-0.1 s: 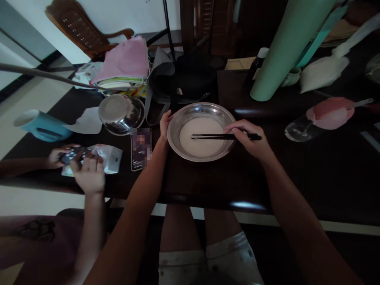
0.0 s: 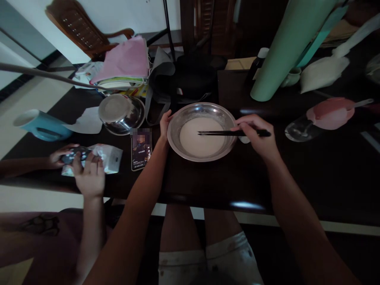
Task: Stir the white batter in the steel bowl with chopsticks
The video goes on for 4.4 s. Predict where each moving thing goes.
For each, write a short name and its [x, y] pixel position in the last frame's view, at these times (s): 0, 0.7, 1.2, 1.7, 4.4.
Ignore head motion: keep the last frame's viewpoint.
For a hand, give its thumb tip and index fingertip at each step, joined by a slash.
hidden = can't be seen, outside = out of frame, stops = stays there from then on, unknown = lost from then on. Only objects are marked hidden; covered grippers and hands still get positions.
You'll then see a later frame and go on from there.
pair of black chopsticks: [234, 133] [244, 132] [234, 131] stops
right hand: [240, 123]/[235, 124] [250, 117]/[244, 120] [240, 122]/[235, 124] [239, 123]/[235, 125] [241, 121]/[236, 125]

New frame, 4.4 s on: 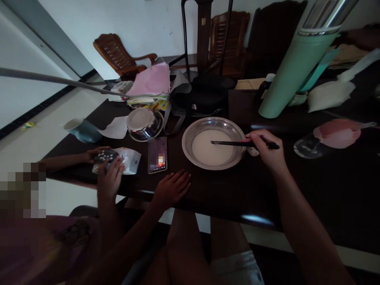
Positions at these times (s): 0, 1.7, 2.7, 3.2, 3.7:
pair of black chopsticks: [245, 144] [232, 149] stops
right hand: [251, 134]/[246, 138] [238, 144]/[235, 148] stops

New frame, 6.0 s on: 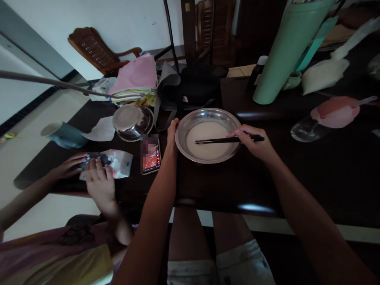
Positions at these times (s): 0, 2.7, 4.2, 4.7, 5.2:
pair of black chopsticks: [230, 140] [246, 134] [232, 141] [243, 138] [244, 134]
right hand: [234, 130]/[230, 139] [251, 119]/[246, 129] [237, 129]/[233, 139] [250, 121]/[243, 130] [250, 120]/[245, 128]

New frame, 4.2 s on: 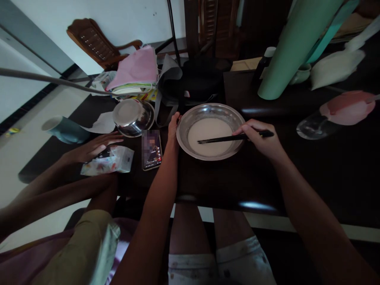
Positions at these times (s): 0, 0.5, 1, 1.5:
pair of black chopsticks: [236, 138] [247, 135] [249, 130] [239, 132]
right hand: [241, 125]/[237, 135] [256, 116]/[248, 126] [255, 115]/[249, 123] [242, 123]/[238, 129]

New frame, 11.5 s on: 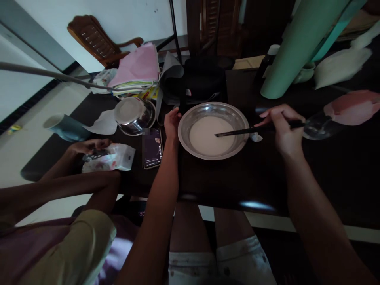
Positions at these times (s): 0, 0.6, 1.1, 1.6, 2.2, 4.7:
pair of black chopsticks: [259, 129] [254, 128] [242, 130] [236, 132] [236, 134] [256, 127]
left hand: [171, 108]/[176, 111] [329, 224]/[313, 216] [322, 198]/[323, 193] unknown
right hand: [269, 110]/[261, 119] [264, 111]/[256, 119] [250, 119]/[245, 124] [242, 126]/[238, 131] [240, 127]/[236, 131] [265, 111]/[258, 119]

